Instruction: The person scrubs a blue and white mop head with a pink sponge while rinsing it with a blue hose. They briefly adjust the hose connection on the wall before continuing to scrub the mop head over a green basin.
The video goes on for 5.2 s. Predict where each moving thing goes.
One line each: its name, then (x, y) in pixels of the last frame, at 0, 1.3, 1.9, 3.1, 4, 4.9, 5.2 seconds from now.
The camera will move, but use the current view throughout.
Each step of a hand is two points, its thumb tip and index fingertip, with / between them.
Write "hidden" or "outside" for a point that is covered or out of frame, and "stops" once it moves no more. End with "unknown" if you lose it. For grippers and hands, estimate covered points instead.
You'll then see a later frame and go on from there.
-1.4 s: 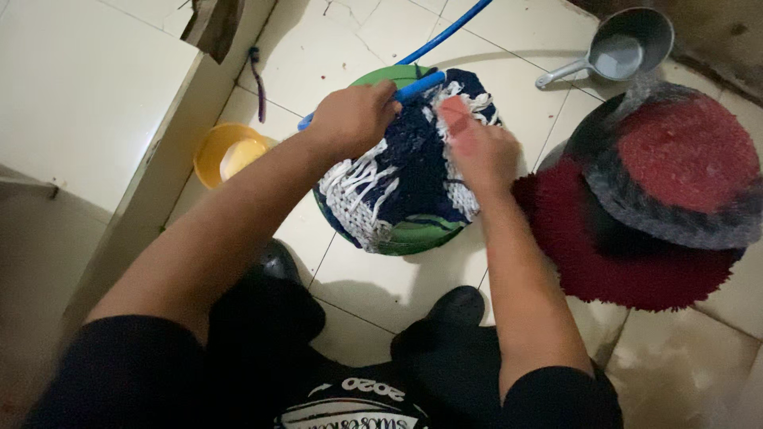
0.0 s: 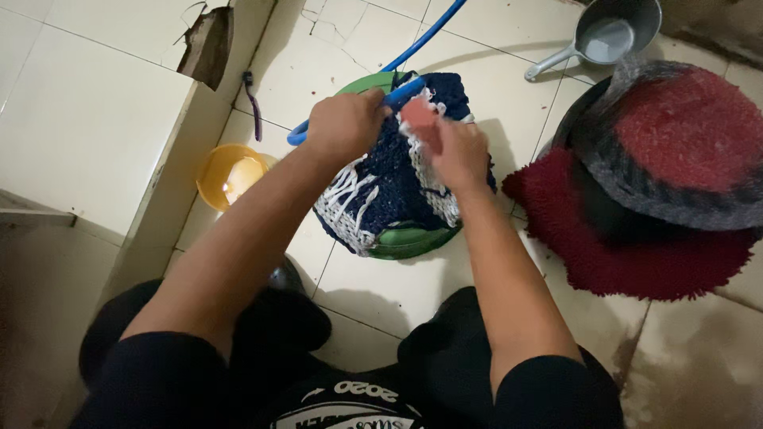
blue hose: (402, 93) (369, 138) (386, 158) (369, 171) (309, 178) (308, 178) (301, 172)
pink scrub brush with purple bristles: (422, 122) (396, 163) (443, 170) (443, 159) (407, 167) (358, 193) (390, 167)
left hand: (387, 112)/(374, 108) (356, 161)/(340, 161) (365, 181)/(358, 175) (346, 188)/(349, 171) (291, 193)/(291, 183) (284, 195)/(280, 182) (282, 188)/(281, 176)
right hand: (424, 144)/(436, 126) (408, 182)/(419, 170) (439, 192)/(453, 183) (442, 182)/(457, 184) (405, 189)/(417, 171) (369, 215)/(369, 192) (391, 191)/(398, 171)

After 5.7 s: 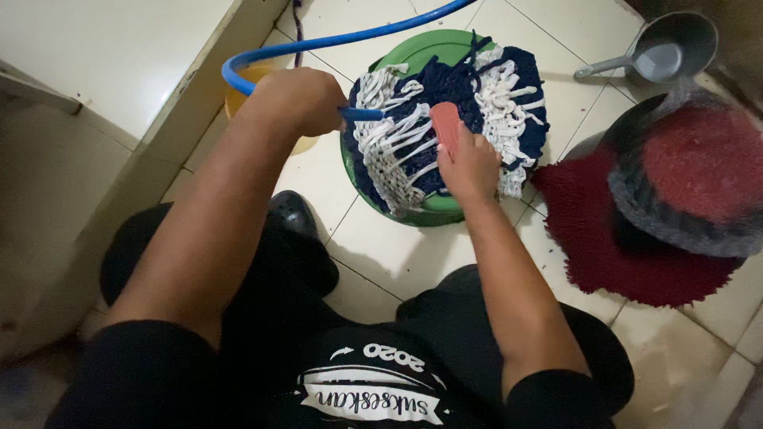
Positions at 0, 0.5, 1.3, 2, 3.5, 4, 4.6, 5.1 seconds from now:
blue hose: (360, 114) (363, 115) (350, 116) (364, 128) (395, 149) (399, 151) (381, 119) (387, 135)
pink scrub brush with purple bristles: (447, 127) (383, 170) (429, 115) (425, 124) (465, 136) (463, 118) (465, 124) (459, 128)
left hand: (337, 129)/(337, 118) (336, 129)/(332, 116) (329, 134)/(322, 118) (340, 144)/(337, 127) (372, 160)/(377, 149) (365, 163)/(374, 143) (345, 126)/(361, 106) (353, 132)/(363, 127)
right hand: (438, 150)/(459, 123) (384, 199)/(406, 148) (423, 142)/(449, 123) (415, 152)/(454, 111) (458, 149)/(473, 137) (474, 125)/(459, 121) (472, 130)/(465, 120) (471, 131)/(461, 128)

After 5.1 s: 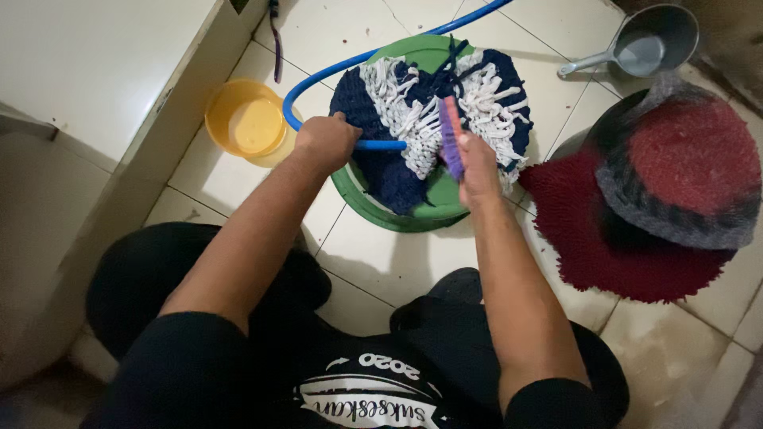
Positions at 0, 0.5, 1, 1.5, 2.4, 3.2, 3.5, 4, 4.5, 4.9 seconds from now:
blue hose: (379, 145) (379, 148) (379, 147) (378, 145) (367, 118) (359, 107) (359, 103) (360, 102) (363, 97) (367, 102)
pink scrub brush with purple bristles: (451, 136) (441, 134) (446, 139) (469, 161) (387, 165) (459, 110) (373, 141) (413, 112) (472, 106) (379, 137)
left hand: (345, 144)/(355, 138) (346, 146)/(357, 138) (344, 146)/(358, 134) (346, 143)/(355, 137) (364, 132)/(332, 125) (355, 119)/(325, 118) (355, 113)/(330, 104) (357, 115)/(330, 111) (357, 112)/(334, 100) (358, 117)/(338, 106)
right hand: (462, 138)/(452, 136) (452, 135)/(442, 134) (459, 138)/(445, 135) (472, 152)/(472, 162) (394, 179)/(403, 165) (446, 130)/(468, 109) (382, 165)/(396, 148) (409, 140)/(426, 118) (459, 129)/(477, 105) (387, 160)/(389, 147)

